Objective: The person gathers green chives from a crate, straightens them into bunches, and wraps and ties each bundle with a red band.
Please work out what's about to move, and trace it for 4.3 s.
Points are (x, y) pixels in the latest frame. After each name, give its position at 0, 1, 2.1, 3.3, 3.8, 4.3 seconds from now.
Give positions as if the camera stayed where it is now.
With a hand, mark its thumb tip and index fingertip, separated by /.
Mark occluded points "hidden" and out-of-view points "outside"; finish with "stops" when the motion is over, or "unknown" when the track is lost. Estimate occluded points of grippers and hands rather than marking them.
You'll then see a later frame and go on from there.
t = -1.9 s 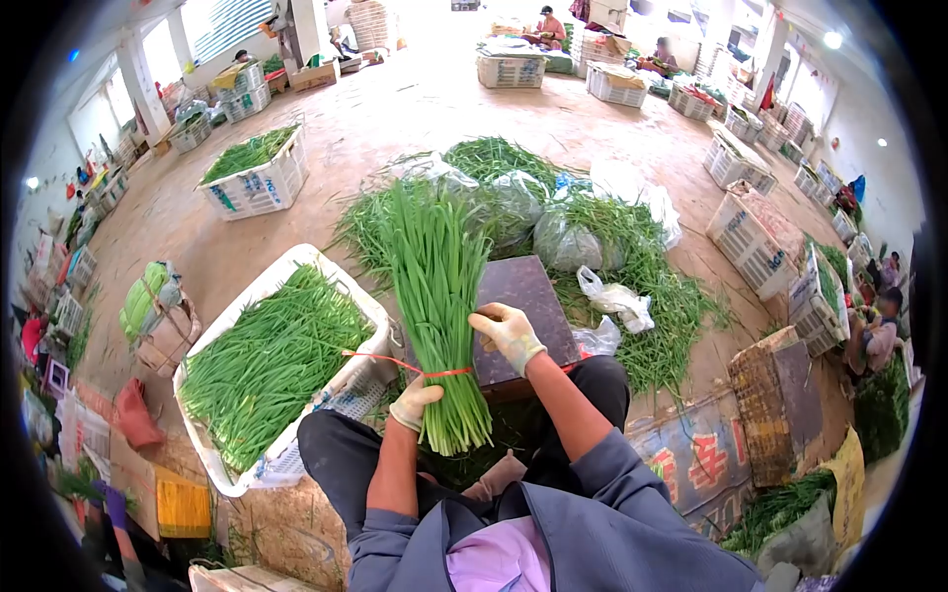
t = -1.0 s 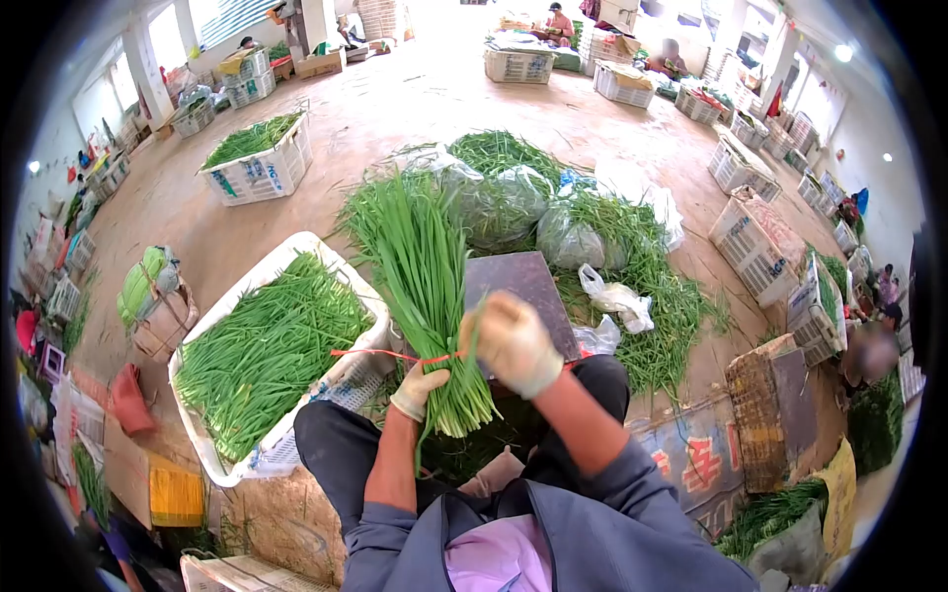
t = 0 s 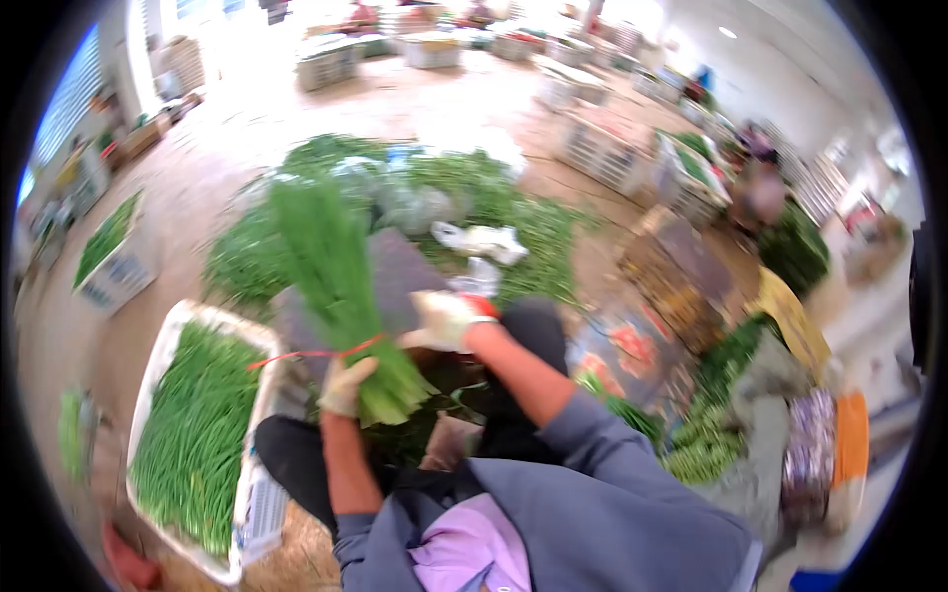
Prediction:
chive bundle tied with red band: (341, 303) (700, 367) hidden hidden hidden hidden
loose bunch of green chives: hidden hidden hidden (151, 438) (138, 446) (127, 416)
left hand: (375, 364)/(375, 337) (393, 308)/(380, 287) (235, 468)/(226, 460) (170, 507)/(136, 476) (135, 496)/(131, 492) (161, 474)/(155, 468)
right hand: (408, 341)/(425, 313) (700, 362)/(694, 359) (593, 337)/(593, 338) (356, 375)/(352, 358) (278, 405)/(271, 396) (175, 464)/(177, 447)

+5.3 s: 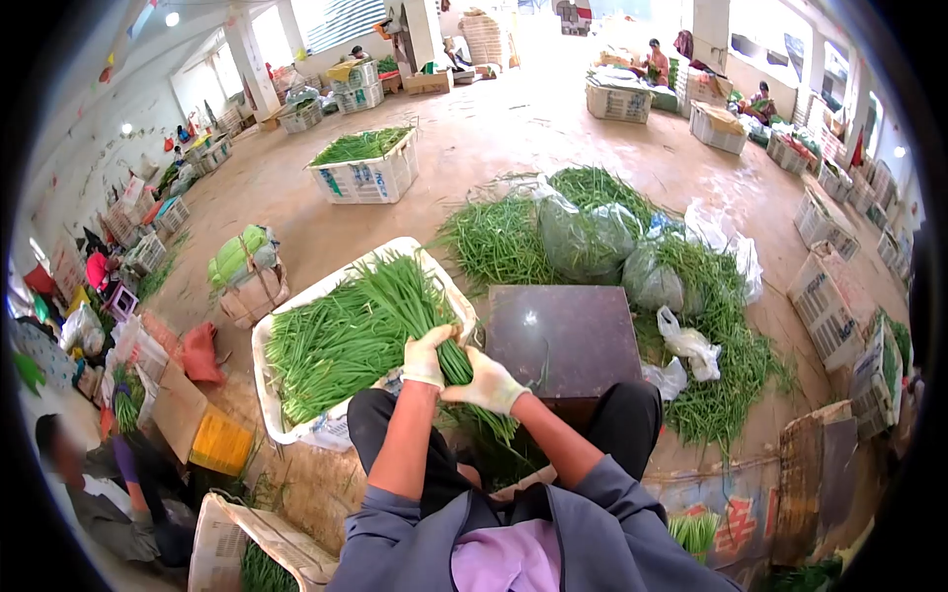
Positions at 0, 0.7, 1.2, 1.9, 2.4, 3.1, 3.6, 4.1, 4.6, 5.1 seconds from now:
loose bunch of green chives: (432, 337) (378, 327) (381, 332) (384, 331) (358, 337) (371, 340) (390, 350) (373, 344) (378, 348) (381, 347)
left hand: (447, 331)/(443, 316) (371, 306)/(375, 300) (372, 312)/(378, 307) (374, 325)/(373, 308) (325, 321)/(330, 314) (335, 321)/(341, 311) (355, 318)/(368, 304) (333, 311)/(338, 302) (338, 314)/(345, 303) (342, 314)/(350, 303)
right hand: (447, 389)/(459, 347) (511, 410)/(515, 388) (477, 407)/(483, 400) (454, 372)/(455, 360) (502, 417)/(503, 404) (473, 377)/(472, 355) (460, 365)/(451, 350) (492, 383)/(487, 379) (480, 377)/(476, 374) (482, 384)/(478, 373)

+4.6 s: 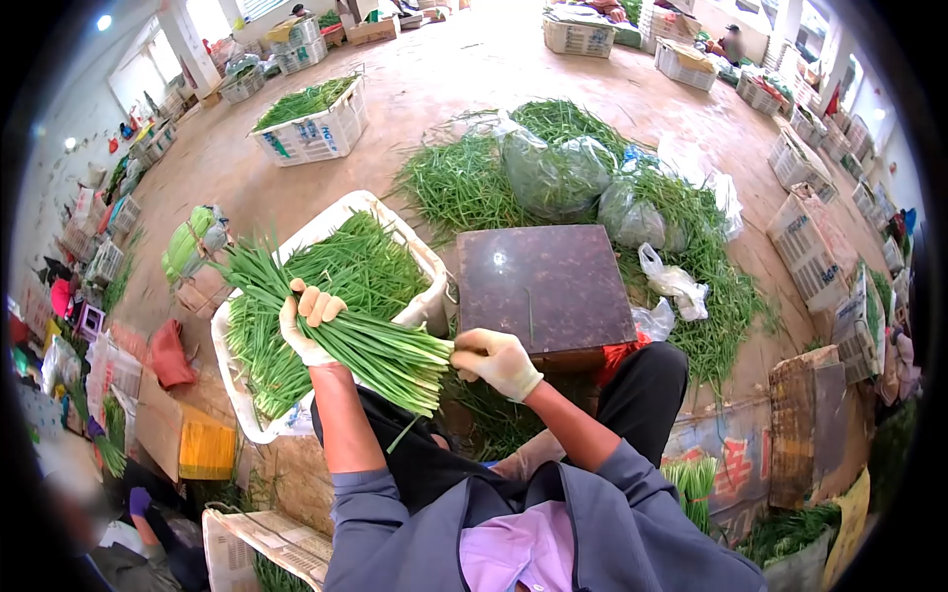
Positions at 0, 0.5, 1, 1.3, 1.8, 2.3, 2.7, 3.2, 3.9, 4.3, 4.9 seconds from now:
loose bunch of green chives: (341, 329) (344, 327) (346, 324) (346, 322) (350, 317) (349, 323) (334, 317) (331, 320) (357, 309) (435, 306) (378, 306)
left hand: (287, 299)/(292, 285) (291, 298)/(298, 283) (294, 298)/(302, 282) (308, 302)/(318, 278) (319, 301)/(329, 281) (293, 297)/(298, 277) (282, 294)/(286, 280) (287, 291)/(291, 280) (352, 279)/(353, 283) (423, 290)/(435, 281) (386, 284)/(382, 278)
right hand: (463, 348)/(457, 343) (466, 355)/(459, 341) (471, 354)/(467, 336) (465, 352)/(462, 344) (494, 338)/(495, 335) (444, 369)/(450, 324) (473, 371)/(468, 350) (475, 380)/(473, 354) (452, 354)/(464, 286) (446, 343)/(434, 335) (432, 355)/(434, 334)

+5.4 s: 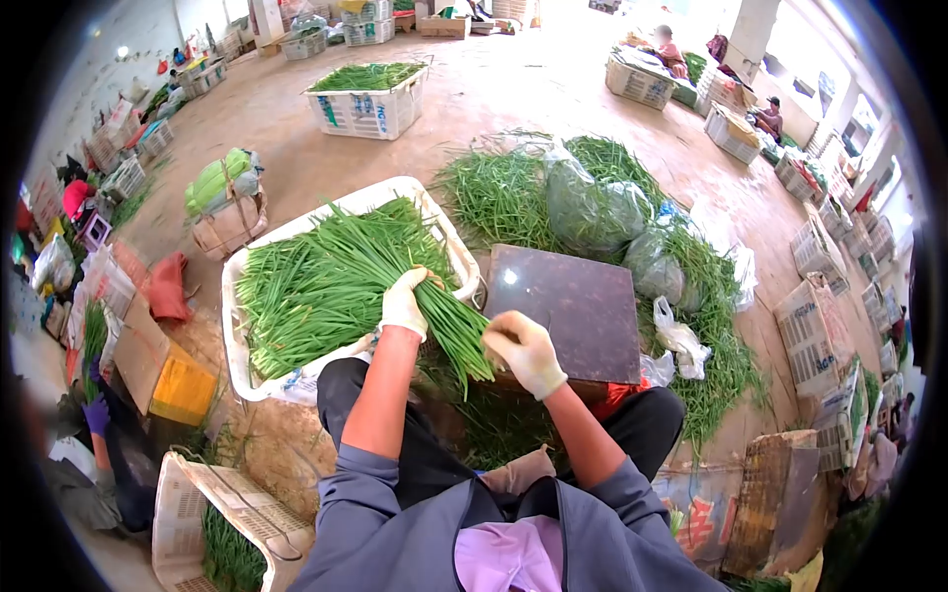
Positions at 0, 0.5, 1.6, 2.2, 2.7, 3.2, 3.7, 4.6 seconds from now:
loose bunch of green chives: (418, 292) (427, 293) (392, 290) (390, 288) (385, 288) (402, 286) (398, 291) (417, 292)
left hand: (422, 272)/(421, 269) (430, 271)/(429, 263) (372, 262)/(377, 259) (394, 274)/(389, 260) (357, 266)/(353, 259) (375, 262)/(378, 261) (372, 268)/(376, 264) (385, 264)/(390, 258)
right hand: (486, 339)/(486, 336) (486, 328)/(494, 320) (499, 326)/(498, 317) (483, 307)/(484, 309) (516, 360)/(523, 342) (479, 323)/(492, 301) (477, 321)/(487, 302) (490, 305)/(499, 284)

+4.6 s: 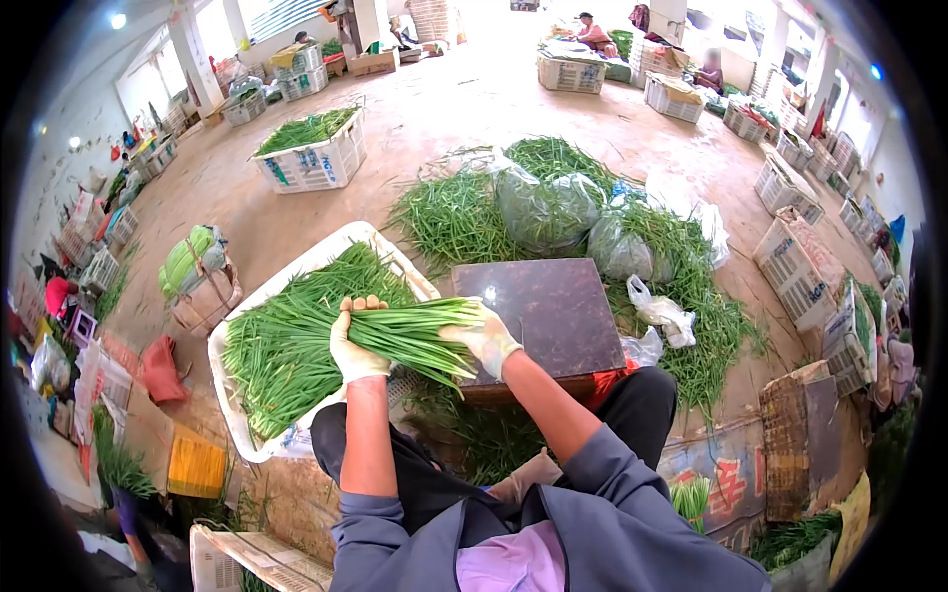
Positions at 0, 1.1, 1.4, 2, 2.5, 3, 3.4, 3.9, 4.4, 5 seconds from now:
loose bunch of green chives: (376, 330) (372, 329) (370, 334) (362, 332) (366, 336) (362, 339) (370, 340) (371, 342) (358, 343) (353, 338)
left hand: (341, 311)/(344, 304) (336, 311)/(342, 303) (331, 312)/(338, 307) (315, 317)/(327, 308) (321, 318)/(336, 311) (320, 320)/(334, 309) (328, 314)/(344, 307) (329, 316)/(345, 306) (313, 319)/(326, 308) (325, 315)/(330, 296)
right hand: (447, 327)/(453, 305) (445, 325)/(440, 318) (466, 328)/(464, 324) (455, 327)/(451, 323) (437, 332)/(430, 326) (477, 339)/(468, 327) (472, 331)/(467, 331) (451, 350)/(444, 347) (496, 392)/(488, 381) (453, 365)/(453, 322)

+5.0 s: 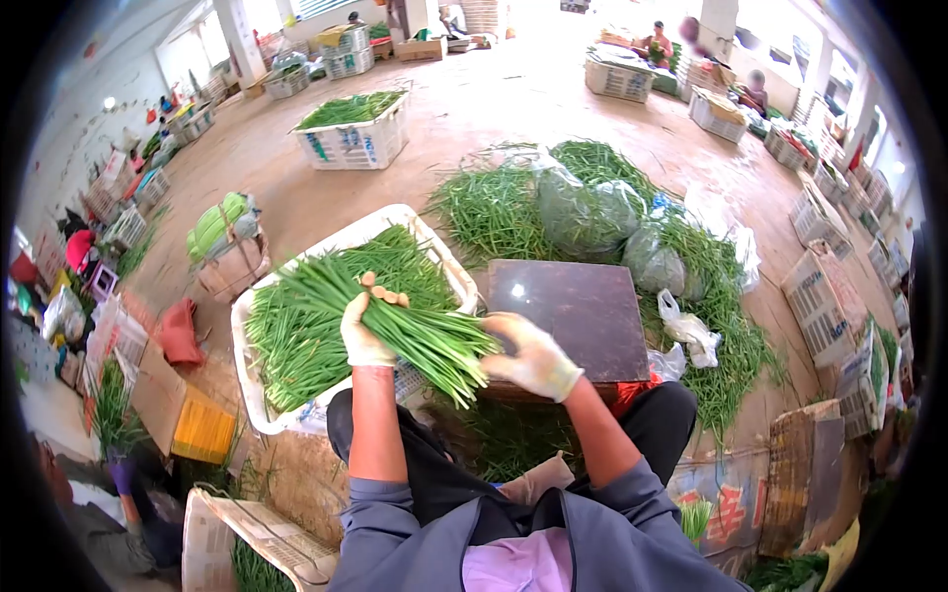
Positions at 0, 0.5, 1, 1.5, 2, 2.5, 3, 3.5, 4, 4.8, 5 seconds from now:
loose bunch of green chives: (388, 321) (447, 329) (530, 323) (531, 360) (554, 271) (554, 335) (551, 334) (541, 333) stops
left hand: (363, 295)/(369, 276) (455, 317)/(459, 301) (529, 308)/(533, 296) (541, 396)/(540, 407) (585, 344)/(570, 322) (538, 372)/(561, 379) (548, 378)/(555, 379) (533, 381)/(545, 379) (530, 377)/(543, 376) (532, 377)/(547, 379) (531, 386)/(539, 389)
right hand: (489, 359)/(493, 316) (473, 408)/(480, 358) (528, 396)/(528, 378) (534, 432)/(538, 430) (546, 381)/(567, 352) (562, 374)/(562, 378) (578, 371)/(575, 375) (558, 360)/(562, 353) (540, 352)/(542, 355) (547, 371)/(545, 371) (526, 399)/(524, 399)

